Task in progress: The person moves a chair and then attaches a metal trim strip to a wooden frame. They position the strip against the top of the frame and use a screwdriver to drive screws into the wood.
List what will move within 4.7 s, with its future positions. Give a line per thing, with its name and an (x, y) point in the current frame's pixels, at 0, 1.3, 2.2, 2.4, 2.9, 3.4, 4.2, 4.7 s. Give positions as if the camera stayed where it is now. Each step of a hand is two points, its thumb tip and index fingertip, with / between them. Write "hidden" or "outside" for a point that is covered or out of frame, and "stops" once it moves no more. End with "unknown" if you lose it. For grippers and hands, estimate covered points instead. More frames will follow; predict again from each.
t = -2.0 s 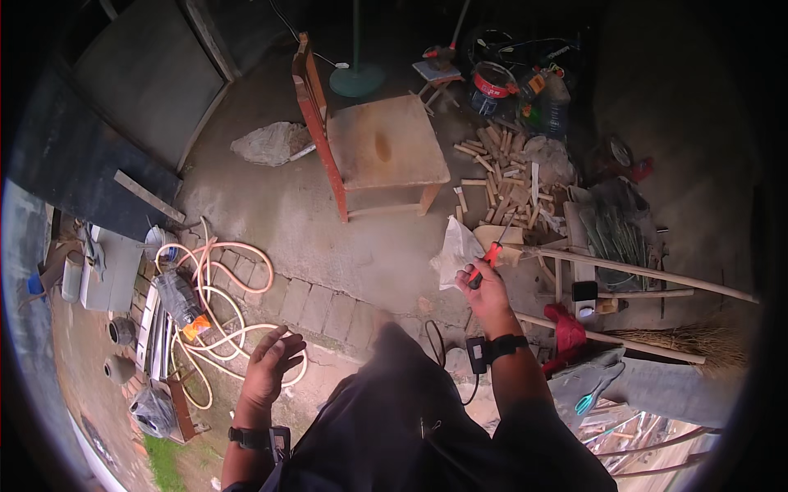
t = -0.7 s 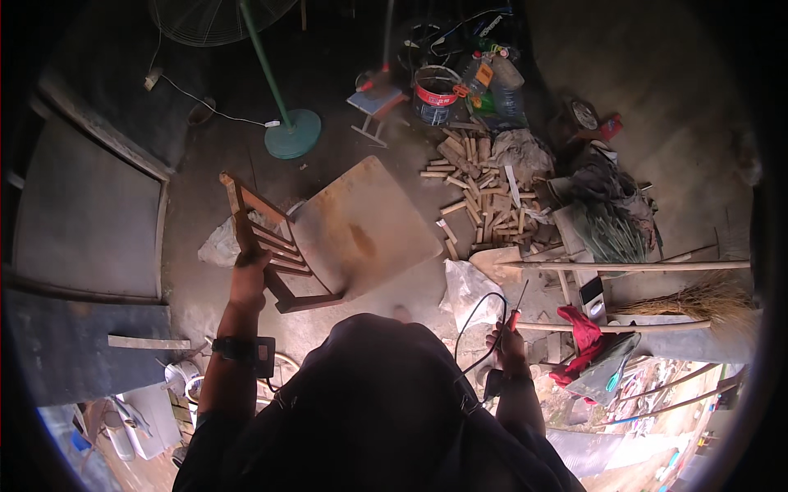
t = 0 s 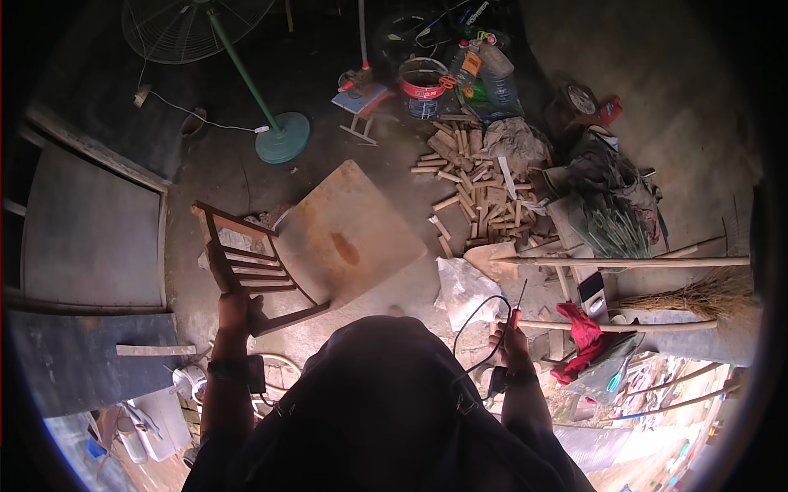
wooden chair: (323, 248) (326, 262) (335, 256) (328, 259) (293, 316) (267, 379) (213, 378) (150, 288)
red-handled screwdriver: (515, 316) (513, 292) (484, 253) (473, 229) (434, 220) (412, 215) (334, 210) (289, 185)
left hand: (248, 287)/(247, 285) (258, 311)/(261, 316) (252, 291)/(248, 285) (230, 280)/(231, 276) (200, 336)/(198, 334) (180, 419)/(188, 425) (111, 379)/(111, 384) (70, 288)/(69, 296)
right hand: (501, 323)/(505, 330) (501, 305)/(502, 307) (480, 252)/(490, 271) (471, 244)/(478, 245) (438, 235)/(444, 234) (416, 232)/(421, 228) (340, 226)/(343, 222) (291, 202)/(295, 197)

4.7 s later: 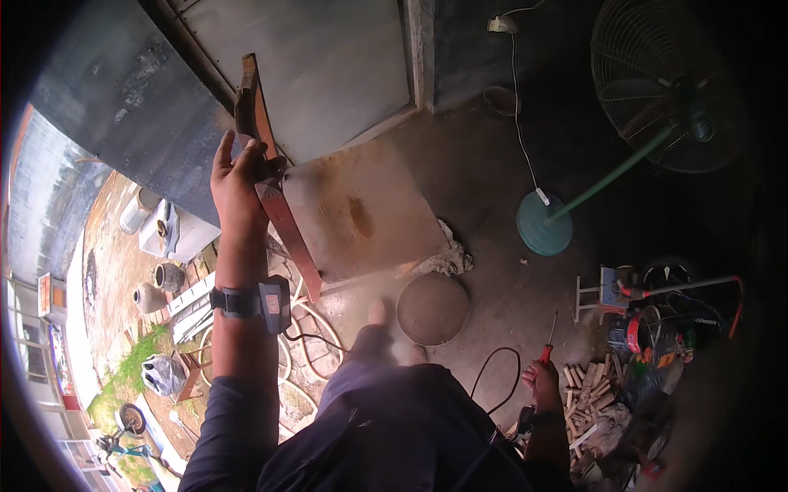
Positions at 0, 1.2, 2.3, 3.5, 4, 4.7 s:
wooden chair: (335, 212) (356, 142) (368, 154) (423, 67) (417, 61) (388, 121)
red-handled screwdriver: (547, 351) (498, 131) (492, 122) (501, 97) (502, 98) (484, 113)
left hand: (252, 145)/(235, 134) (306, 177)/(291, 176) (292, 180)/(283, 188) (395, 42)/(395, 49) (388, 37)/(389, 43) (354, 148)/(356, 157)
right hand: (532, 362)/(539, 365) (494, 144)/(497, 143) (496, 133)/(497, 131) (504, 106)/(504, 106) (506, 107)/(507, 108) (489, 121)/(490, 121)

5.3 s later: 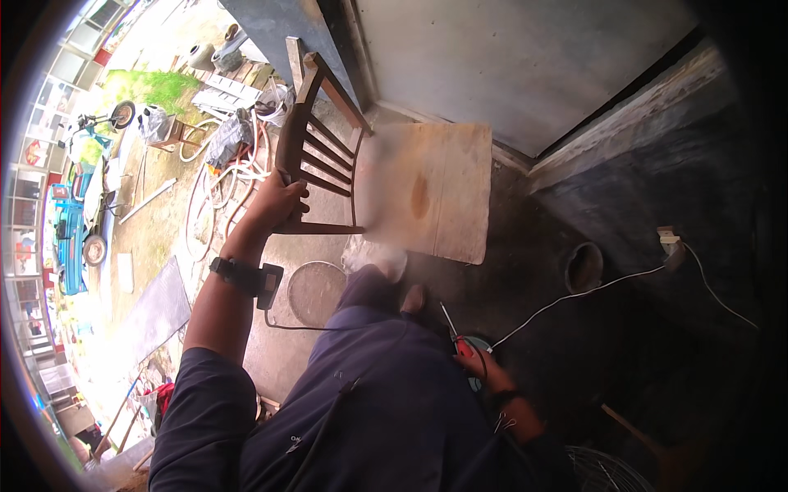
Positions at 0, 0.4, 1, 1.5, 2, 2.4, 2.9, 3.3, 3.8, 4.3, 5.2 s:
wooden chair: (394, 187) (382, 187) (389, 184) (377, 183) (377, 177) (390, 169) (400, 156) (420, 154) (309, 93) (309, 93) hidden
red-handled screwdriver: (461, 344) (450, 348) (449, 347) (517, 332) (646, 148) (572, 26) outside outside outside outside hidden
left hand: (304, 182)/(296, 179) (283, 199)/(279, 192) (326, 188)/(321, 184) (334, 186)/(329, 186) (332, 191)/(327, 185) (327, 210)/(325, 205) (328, 206)/(324, 191) (338, 226)/(317, 229) (374, 21)/(387, 54) outside (233, 82)/(230, 90)
right hand: (453, 356)/(459, 353) (441, 365)/(451, 358) (436, 365)/(440, 358) (500, 350)/(507, 342) (626, 167)/(633, 164) (562, 43)/(570, 42) outside outside outside outside unknown

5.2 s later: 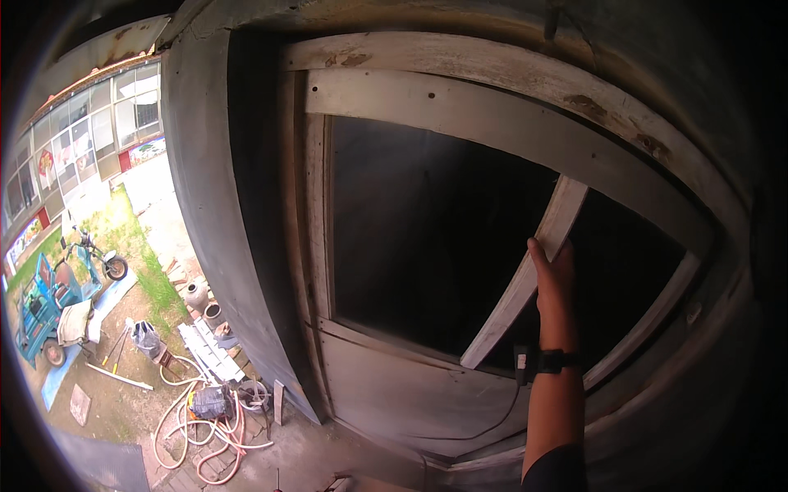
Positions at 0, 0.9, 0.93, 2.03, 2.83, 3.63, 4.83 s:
left hand: outside (301, 472)/(295, 464) (302, 471)/(296, 462) (320, 445)/(311, 426) (320, 439)/(319, 426) (314, 448)/(311, 432) (311, 457)/(308, 443)
right hand: (532, 241)/(556, 233) (509, 231)/(523, 221) (511, 231)/(523, 222) (606, 263)/(611, 246) (710, 280)/(708, 269) (735, 264)/(737, 250) (754, 264)/(748, 238)

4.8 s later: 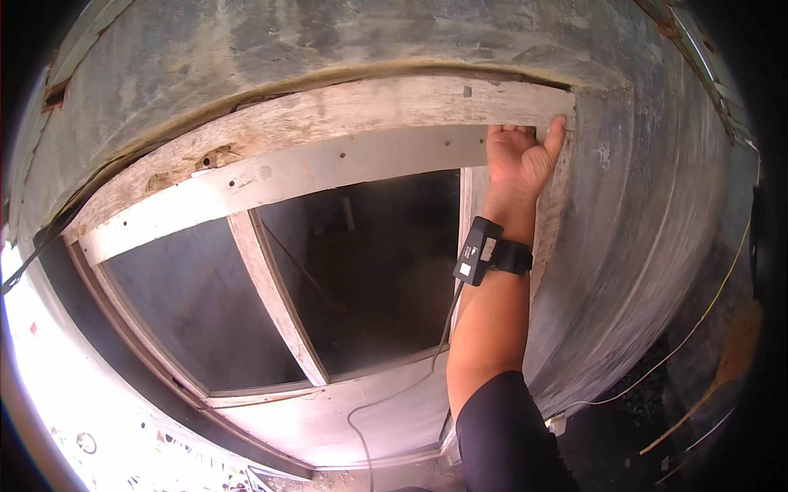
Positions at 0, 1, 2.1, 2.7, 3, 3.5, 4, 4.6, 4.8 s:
right hand: (564, 118)/(541, 98) (558, 114)/(544, 92) (548, 111)/(539, 91) (548, 135)/(539, 101) (524, 128)/(524, 108) (526, 114)/(521, 100) (529, 105)/(524, 85) (532, 103)/(522, 83) (538, 103)/(523, 83)

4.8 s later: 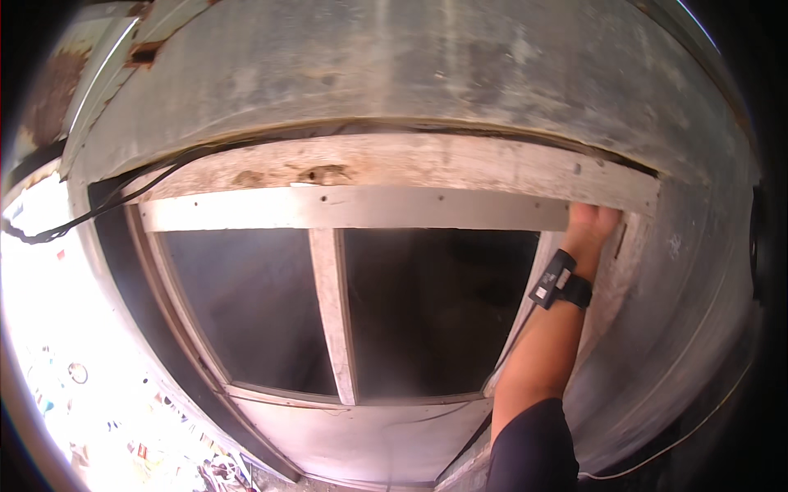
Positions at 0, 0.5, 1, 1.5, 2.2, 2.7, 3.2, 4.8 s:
left hand: outside outside (253, 488)/(253, 480) (260, 477)/(260, 472) (259, 488)/(257, 485) outside/(252, 491) (258, 489)/(256, 486) (260, 487)/(259, 484)
right hand: (622, 180)/(611, 157) (622, 176)/(610, 151) (553, 224)/(528, 215) (478, 271)/(485, 258) (485, 232)/(469, 237) (507, 212)/(493, 202) (504, 216)/(492, 204) (382, 413)/(382, 408)

